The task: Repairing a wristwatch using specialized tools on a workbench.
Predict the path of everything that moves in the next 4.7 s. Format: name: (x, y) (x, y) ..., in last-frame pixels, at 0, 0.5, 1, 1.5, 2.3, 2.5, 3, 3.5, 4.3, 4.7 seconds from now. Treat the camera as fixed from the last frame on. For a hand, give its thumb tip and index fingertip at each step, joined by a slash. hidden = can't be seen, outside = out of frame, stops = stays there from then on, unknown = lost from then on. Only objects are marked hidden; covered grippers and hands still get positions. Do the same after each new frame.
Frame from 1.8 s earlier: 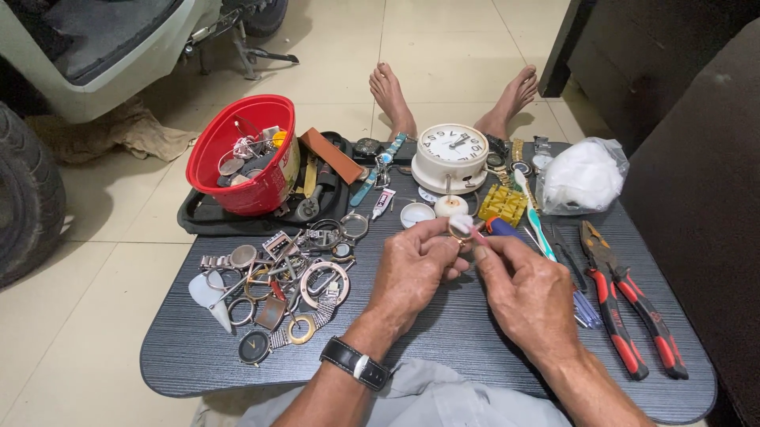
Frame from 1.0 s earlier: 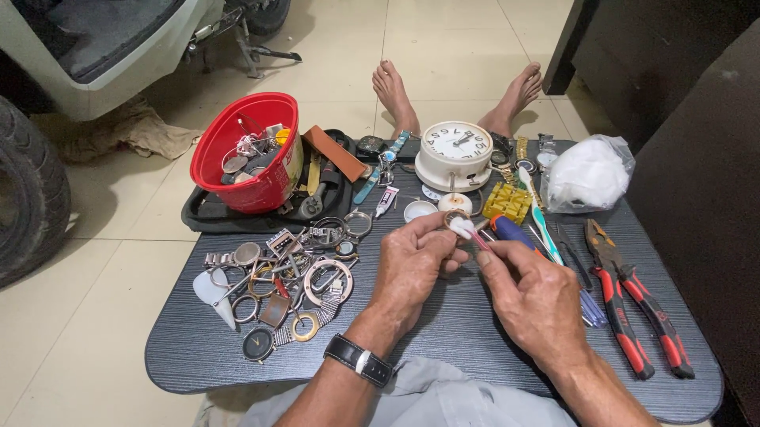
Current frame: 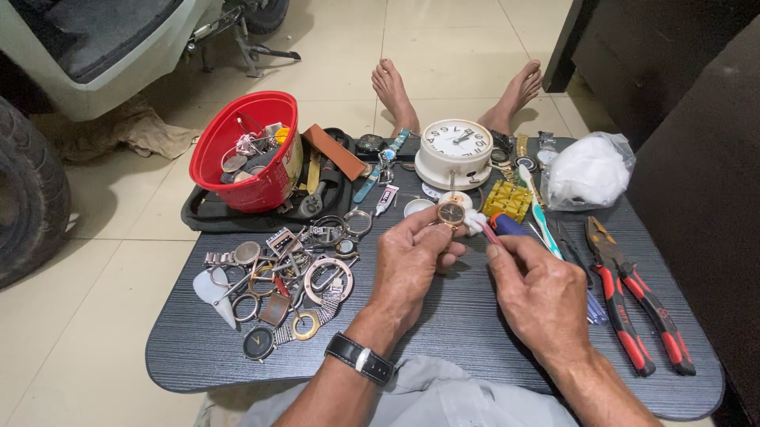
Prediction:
small rose-gold wristwatch: (451, 213) (463, 226) (455, 219) (462, 225) (461, 223) (460, 224) (460, 221) (453, 217) (460, 221) (457, 225)
pink tweezers with cotton wad: (489, 234) (485, 231) (479, 237) (487, 231) (482, 230) (481, 232) (483, 227) (474, 232) (483, 228) (474, 237)
left hand: (449, 234)/(449, 209) (458, 242)/(458, 220) (455, 238)/(454, 215) (457, 242)/(459, 219) (454, 239)/(454, 215) (457, 239)/(455, 214) (455, 237)/(455, 215) (452, 236)/(452, 213) (456, 235)/(457, 214) (456, 218)/(455, 219)
right hand: (496, 254)/(496, 246) (490, 250)/(492, 242) (485, 257)/(487, 250) (493, 249)/(494, 242) (485, 249)/(484, 243) (485, 251)/(484, 242) (488, 245)/(487, 241) (480, 249)/(477, 242) (486, 245)/(487, 238) (473, 251)/(475, 240)

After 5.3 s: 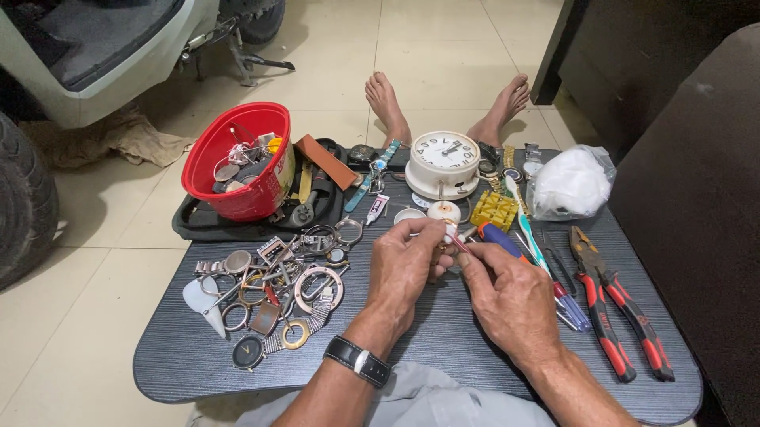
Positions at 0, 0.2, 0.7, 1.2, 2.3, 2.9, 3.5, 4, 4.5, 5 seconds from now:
left hand: (442, 228)/(445, 229) (429, 233)/(442, 224) (443, 243)/(446, 223) stops

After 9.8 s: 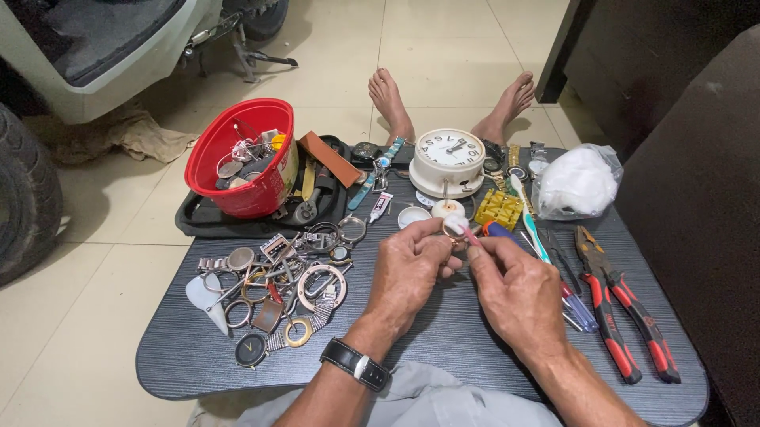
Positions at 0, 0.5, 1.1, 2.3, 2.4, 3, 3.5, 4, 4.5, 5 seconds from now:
small rose-gold wristwatch: (455, 231) (453, 230) (454, 230) (436, 230) (441, 230) (442, 239) (451, 226) stops
left hand: (449, 245)/(452, 226) (447, 244)/(447, 223) (449, 245)/(450, 225) (433, 221)/(437, 216) (437, 223)/(440, 219) (438, 221)/(449, 224) (450, 242)/(448, 218) stops

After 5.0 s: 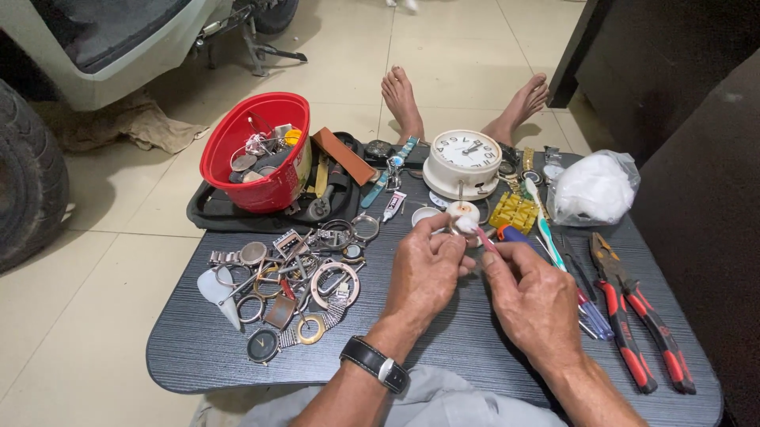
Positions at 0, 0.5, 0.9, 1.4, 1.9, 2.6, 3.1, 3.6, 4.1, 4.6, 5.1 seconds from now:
right hand: (489, 260)/(491, 255) (485, 259)/(484, 251) (484, 260)/(485, 253) (485, 258)/(485, 251) (491, 256)/(490, 251) (488, 255)/(487, 250) (476, 257)/(474, 253) (484, 253)/(483, 247) (489, 252)/(487, 247) (483, 257)/(480, 250) (485, 250)/(480, 247)

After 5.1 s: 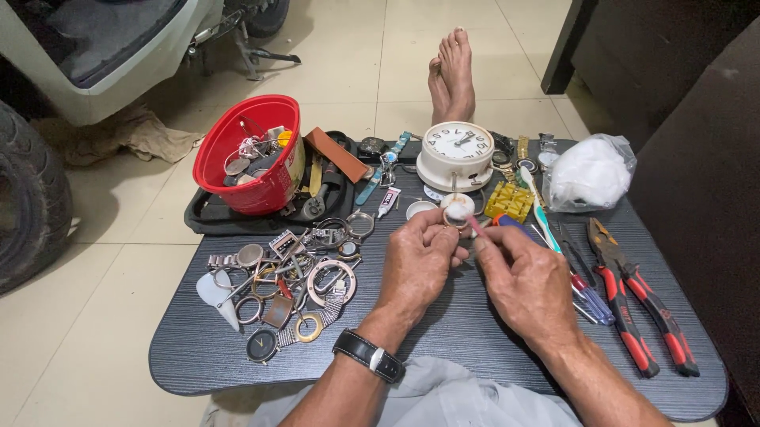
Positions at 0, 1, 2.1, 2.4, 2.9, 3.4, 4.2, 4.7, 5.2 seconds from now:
small rose-gold wristwatch: (456, 218) (453, 216) (451, 213) (453, 214) (453, 207) (440, 209) (452, 213) (456, 217) (445, 208)
left hand: (451, 231)/(450, 215) (451, 231)/(448, 215) (447, 229)/(446, 212) (450, 230)/(449, 215) (455, 227)/(457, 206) (438, 225)/(435, 206) (448, 228)/(447, 211) (454, 230)/(454, 214) (439, 223)/(439, 205)
right hand: (481, 243)/(477, 239) (478, 247)/(476, 242) (486, 241)/(480, 242) (480, 247)/(475, 241) (482, 244)/(479, 236) (469, 236)/(464, 231) (478, 245)/(476, 242) (479, 241)/(475, 236) (485, 239)/(481, 235)

